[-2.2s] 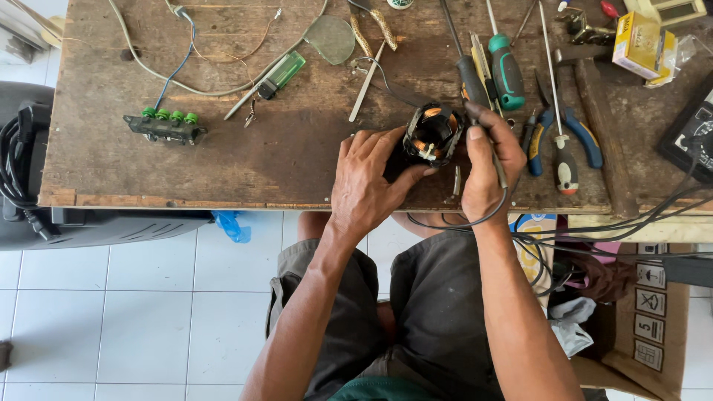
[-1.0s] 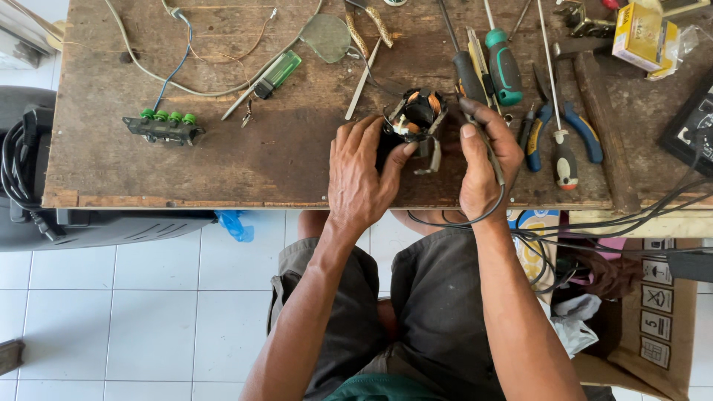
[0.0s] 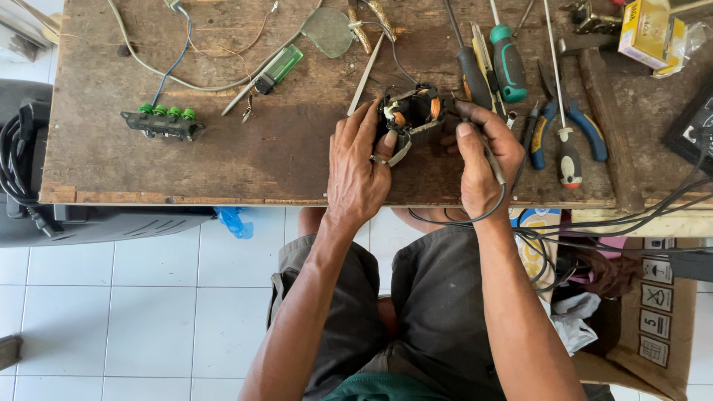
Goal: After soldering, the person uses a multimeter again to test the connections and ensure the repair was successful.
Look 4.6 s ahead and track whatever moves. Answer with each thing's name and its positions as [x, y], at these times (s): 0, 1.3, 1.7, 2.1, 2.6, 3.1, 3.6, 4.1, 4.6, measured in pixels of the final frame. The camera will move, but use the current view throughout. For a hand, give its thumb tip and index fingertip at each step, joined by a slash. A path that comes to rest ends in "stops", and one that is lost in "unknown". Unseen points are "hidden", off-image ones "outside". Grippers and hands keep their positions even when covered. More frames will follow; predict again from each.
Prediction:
motor stator with copper coils: [412, 111] [436, 130] [429, 136] stops
gray multimeter probe: [491, 158] [478, 150] [473, 149] stops
left hand: [393, 134]/[379, 102] [416, 157]/[377, 90] [404, 121]/[408, 90] [417, 114]/[409, 107] [388, 112]/[378, 101] [399, 127]/[390, 121] [393, 125]/[370, 105] [375, 120]/[352, 96] [392, 122]/[387, 126]
right hand: [467, 123]/[464, 105] [460, 123]/[466, 105] [455, 125]/[455, 101] [450, 125]/[454, 101] [454, 125]/[453, 100] [453, 122]/[452, 99] [449, 125]/[452, 101] [452, 120]/[455, 99] [449, 123]/[448, 102]

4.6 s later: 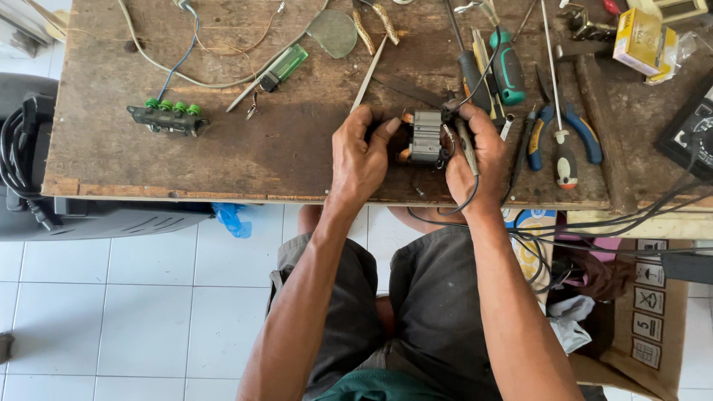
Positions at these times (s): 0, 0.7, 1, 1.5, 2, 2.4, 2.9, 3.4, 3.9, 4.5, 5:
left hand: [393, 121]/[389, 124] [386, 120]/[373, 95] [388, 120]/[375, 96] [395, 126]/[379, 96] [400, 131]/[390, 82] [384, 127]/[379, 82] [406, 129]/[387, 86] [397, 118]/[382, 93] [383, 118]/[375, 96] [397, 132]/[396, 125] [397, 129]/[396, 124]

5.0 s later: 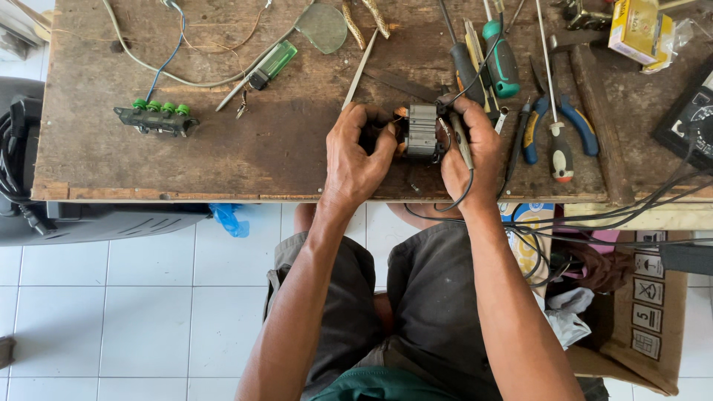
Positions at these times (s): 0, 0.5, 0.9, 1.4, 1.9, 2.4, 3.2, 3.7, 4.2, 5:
motor stator with copper coils: [421, 130] [420, 131] [421, 130] [421, 131] [421, 131] [421, 131] [422, 130] [422, 116] [411, 102] [410, 103]
left hand: [388, 125]/[387, 120] [387, 123]/[384, 119] [376, 121]/[375, 117] [386, 121]/[370, 99] [353, 108]/[333, 94] [380, 118]/[369, 94] [380, 125]/[369, 92] [433, 147]/[384, 83] [417, 129]/[380, 81] [422, 136]/[379, 80]

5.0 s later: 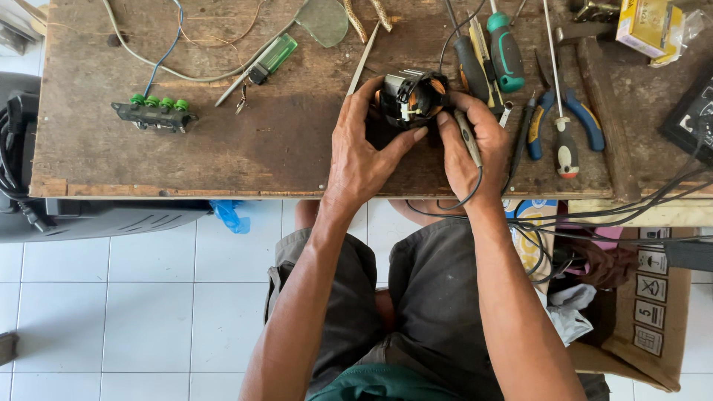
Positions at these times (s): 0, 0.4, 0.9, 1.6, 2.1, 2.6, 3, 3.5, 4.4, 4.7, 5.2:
motor stator with copper coils: [412, 98] [412, 97] [424, 99] [440, 96] [435, 106] [432, 108] [418, 112] [432, 107] [397, 93] [396, 88] [404, 92]
gray multimeter probe: [469, 139] [466, 136] [473, 134] [487, 133] [482, 141] [478, 144] [464, 153] [480, 143] [485, 135] [455, 150] [465, 139]
left hand: [425, 132]/[381, 74] [417, 129]/[382, 77] [418, 143]/[400, 83] [410, 129]/[406, 94] [409, 125]/[406, 103] [405, 124]/[403, 112] [403, 123]/[396, 110] [387, 131]/[399, 109] [409, 129]/[366, 85] [417, 126]/[364, 87] [415, 132]/[369, 86]
right hand: [444, 114]/[445, 99] [443, 112]/[443, 102] [436, 116]/[451, 86] [448, 106]/[473, 81] [440, 120]/[474, 80] [437, 122]/[471, 80] [417, 134]/[459, 88] [438, 121]/[471, 84] [474, 111]/[488, 72] [440, 141]/[441, 116] [471, 137]/[460, 123]

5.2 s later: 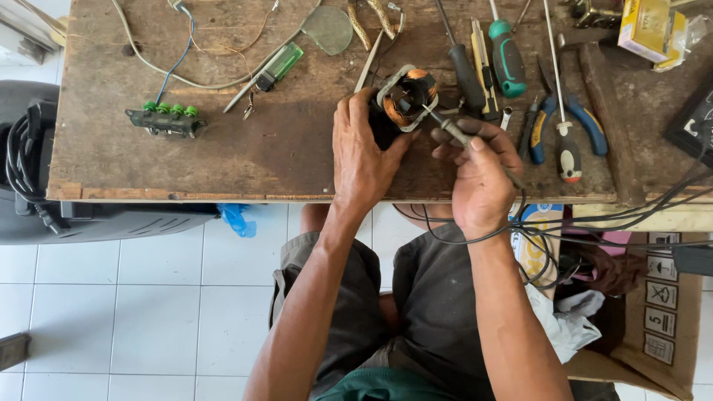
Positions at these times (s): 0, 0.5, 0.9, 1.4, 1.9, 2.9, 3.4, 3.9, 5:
gray multimeter probe: [468, 144] [462, 148] [459, 149] [461, 147] [463, 148] [410, 165] [437, 148] [451, 114] [501, 109]
left hand: [419, 137]/[373, 93] [412, 139]/[377, 87] stops
right hand: [473, 142]/[463, 128] [456, 144]/[445, 127] [446, 142]/[439, 127] [447, 138]/[438, 123] [457, 143]/[440, 125] [387, 175]/[395, 145] [415, 122]/[435, 101] [419, 98]/[432, 78] [473, 92]/[485, 66]

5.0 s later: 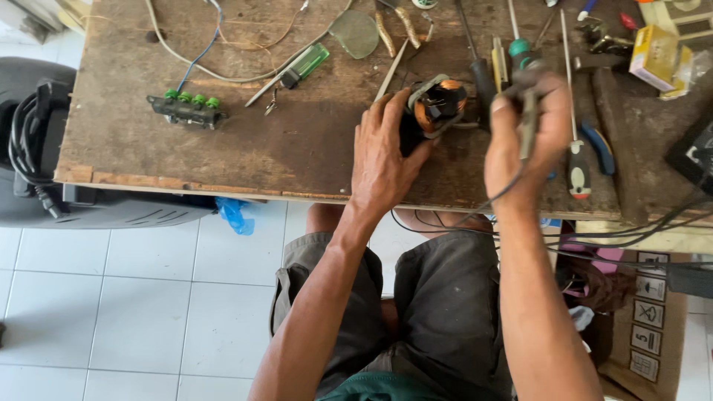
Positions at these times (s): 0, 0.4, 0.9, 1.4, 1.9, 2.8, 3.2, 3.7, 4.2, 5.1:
gray multimeter probe: [528, 123] [475, 154] [475, 157] [504, 153] [501, 157] [482, 155] [485, 159] [484, 161] [484, 164] [480, 167]
left hand: [435, 144]/[409, 91] [429, 137]/[406, 82] [421, 126]/[408, 81] [421, 121]/[409, 82] [426, 118]/[410, 80] [425, 128]/[411, 79] stops
right hand: [502, 104]/[517, 80] [458, 139]/[473, 110] [461, 138]/[469, 114] [490, 134]/[490, 110] [481, 136]/[486, 120] [465, 138]/[459, 130] [468, 143]/[458, 139] [468, 146]/[463, 134] [469, 149]/[466, 138] [462, 149]/[456, 139]

